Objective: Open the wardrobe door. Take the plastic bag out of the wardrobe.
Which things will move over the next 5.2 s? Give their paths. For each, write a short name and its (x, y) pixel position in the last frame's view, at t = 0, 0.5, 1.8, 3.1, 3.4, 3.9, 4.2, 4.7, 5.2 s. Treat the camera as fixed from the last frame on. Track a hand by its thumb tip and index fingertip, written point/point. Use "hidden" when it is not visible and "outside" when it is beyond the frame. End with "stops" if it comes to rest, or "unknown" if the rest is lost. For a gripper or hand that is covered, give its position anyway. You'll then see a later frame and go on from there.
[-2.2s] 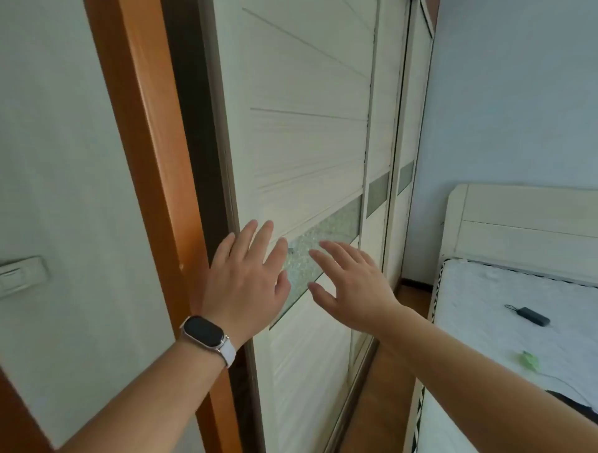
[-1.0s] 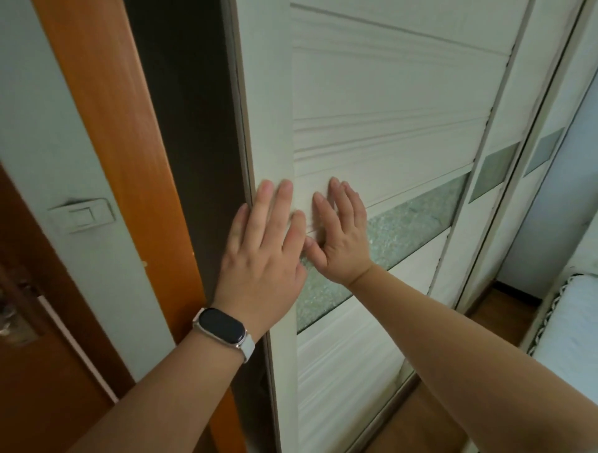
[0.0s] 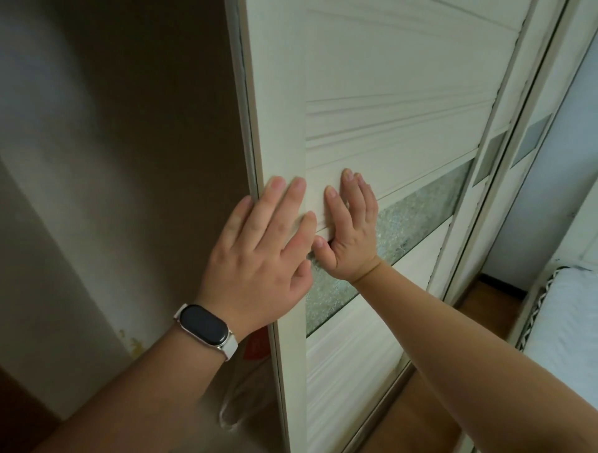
white sliding wardrobe door: (385, 177) (426, 152) (457, 145) (487, 139) (433, 332) stops
left hand: (302, 247)/(304, 208) (365, 215)/(368, 184) (417, 185)/(420, 164) (434, 188)/(438, 175) (391, 227)/(390, 212) (289, 304)/(286, 291) (249, 341)/(241, 336) (241, 382)/(231, 387) (251, 390)/(236, 392)
right hand: (312, 228)/(325, 179) (368, 199)/(381, 156) (418, 172)/(433, 139) (445, 175)/(451, 156) (427, 220)/(427, 203) (325, 292)/(319, 275) (290, 319)/(282, 304) (274, 353)/(268, 346) (275, 381)/(272, 373)

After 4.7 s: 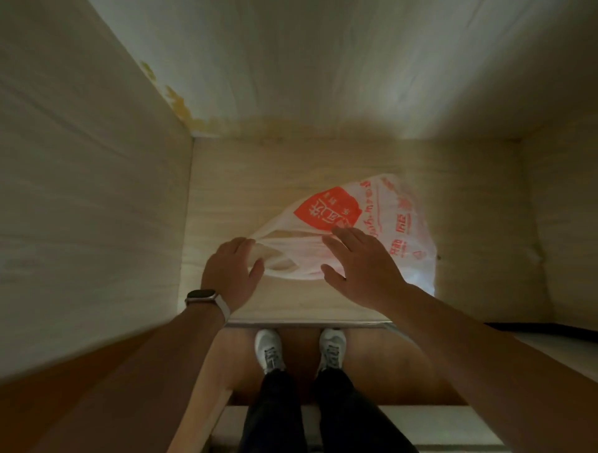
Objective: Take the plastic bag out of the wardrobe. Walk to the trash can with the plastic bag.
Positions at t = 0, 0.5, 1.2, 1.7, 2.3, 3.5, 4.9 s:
white plastic bag with red print: (360, 229) (360, 229) (362, 229) (336, 209) (293, 327) hidden hidden
left hand: (261, 260)/(252, 247) (283, 251)/(271, 234) (290, 240)/(281, 252) (302, 215)/(286, 231) (215, 320)/(188, 322) unknown
right hand: (325, 266)/(328, 242) (315, 267)/(320, 250) (321, 266)/(327, 251) (323, 259)/(338, 229) (285, 308)/(307, 211) unknown

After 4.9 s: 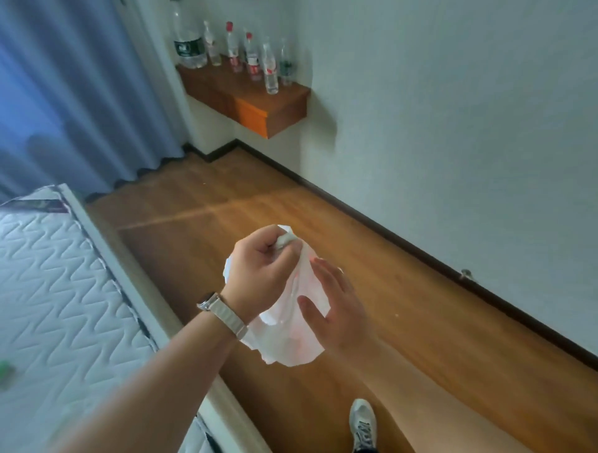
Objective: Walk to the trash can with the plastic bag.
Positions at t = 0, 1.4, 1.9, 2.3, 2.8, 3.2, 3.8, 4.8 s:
white plastic bag with red print: (288, 304) (229, 115) (168, 85) (138, 55) (94, 55) (39, 36) (4, 39) outside
left hand: (292, 239)/(279, 260) (212, 82)/(209, 93) (147, 59)/(148, 62) (112, 33)/(112, 42) (68, 36)/(66, 48) (24, 25)/(15, 25) outside outside
right hand: (298, 291)/(306, 260) (232, 120)/(238, 108) (168, 86)/(168, 76) (139, 67)/(135, 58) (99, 67)/(96, 58) (50, 51)/(49, 45) (10, 50)/(3, 47) outside

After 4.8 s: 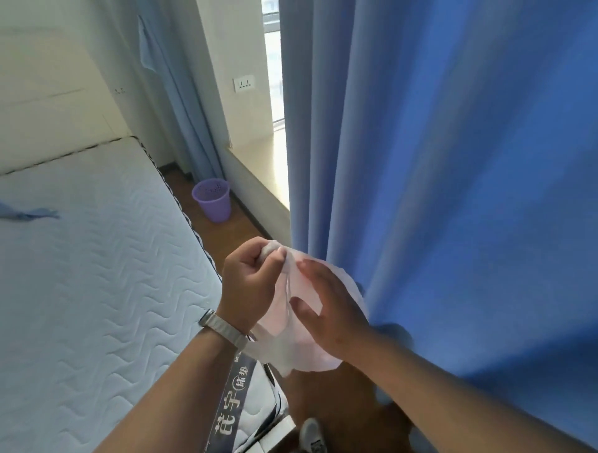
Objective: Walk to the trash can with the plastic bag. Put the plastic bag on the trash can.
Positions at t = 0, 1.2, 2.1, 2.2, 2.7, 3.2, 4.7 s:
white plastic bag with red print: (294, 313) (190, 141) (184, 100) (180, 94) (181, 96) (186, 112) (203, 178)
left hand: (280, 247)/(271, 269) (174, 113)/(180, 120) (175, 80)/(174, 91) (173, 79)/(171, 83) (174, 83)/(173, 89) (182, 106)/(180, 110) (194, 171)/(194, 174)
right hand: (287, 298)/(295, 261) (190, 144)/(184, 137) (188, 104)/(189, 98) (187, 102)/(188, 96) (184, 101)/(186, 102) (189, 118)/(191, 120) (210, 175)/(213, 172)

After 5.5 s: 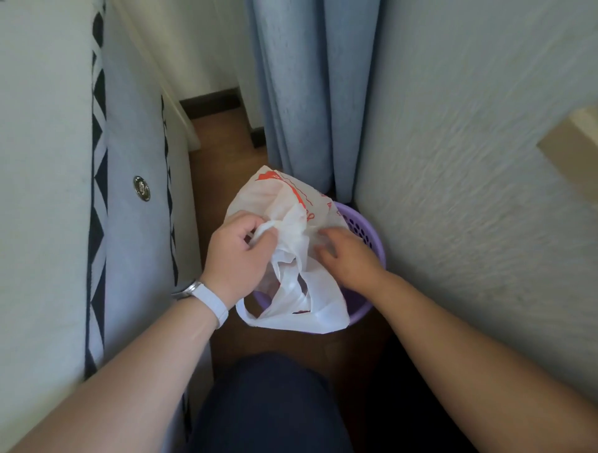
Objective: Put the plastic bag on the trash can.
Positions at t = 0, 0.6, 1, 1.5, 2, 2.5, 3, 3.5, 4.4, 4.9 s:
white plastic bag with red print: (288, 252) (297, 262) (300, 275) (305, 276) (310, 286) (312, 286) (320, 282) (320, 276) (326, 275) (320, 276)
left hand: (272, 227)/(272, 240) (277, 244)/(272, 260) (285, 263)/(281, 275) (286, 264)/(287, 276) (288, 265)/(287, 275) (295, 255)/(293, 269) (310, 257)/(311, 264) (297, 248)/(300, 254) (312, 252)/(311, 234) (300, 229)/(307, 236)
right hand: (314, 244)/(312, 229) (269, 201)/(265, 194) (320, 259)/(320, 243) (322, 229)/(323, 210) (303, 248)/(302, 230) (336, 249)/(328, 233) (335, 264)/(333, 267) (347, 249)/(338, 243) (375, 267)/(360, 266) (340, 246)/(343, 269)

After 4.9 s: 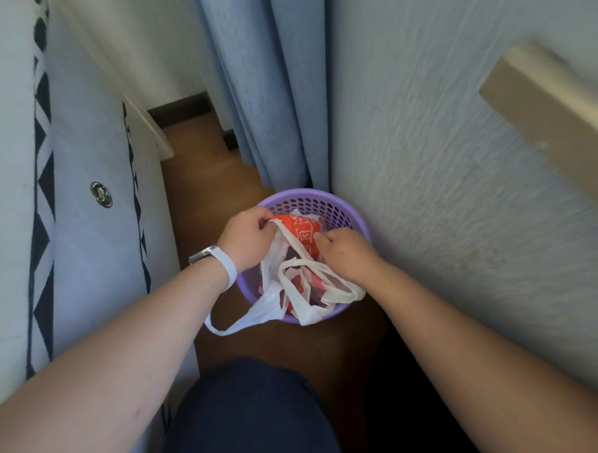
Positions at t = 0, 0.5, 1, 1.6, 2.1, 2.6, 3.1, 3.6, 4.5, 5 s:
white plastic bag with red print: (297, 266) (289, 258) (295, 254) (290, 241) (288, 247) (283, 248) (280, 256) (277, 262) (282, 240) (287, 233)
left hand: (272, 220)/(279, 227) (270, 191)/(273, 201) (265, 196)/(262, 205) (250, 193)/(249, 205) (232, 217)/(231, 224) (249, 201)/(247, 197) (251, 272)/(250, 276) (238, 319)/(236, 320) (246, 283)/(240, 298) (329, 280)/(322, 260)
right hand: (315, 233)/(320, 257) (304, 252)/(310, 266) (345, 235)/(346, 229) (342, 201)/(338, 197) (341, 207)/(339, 213) (324, 204)/(324, 202) (317, 282)/(318, 261) (343, 298)/(346, 296) (354, 261)/(350, 259) (330, 266)/(323, 241)

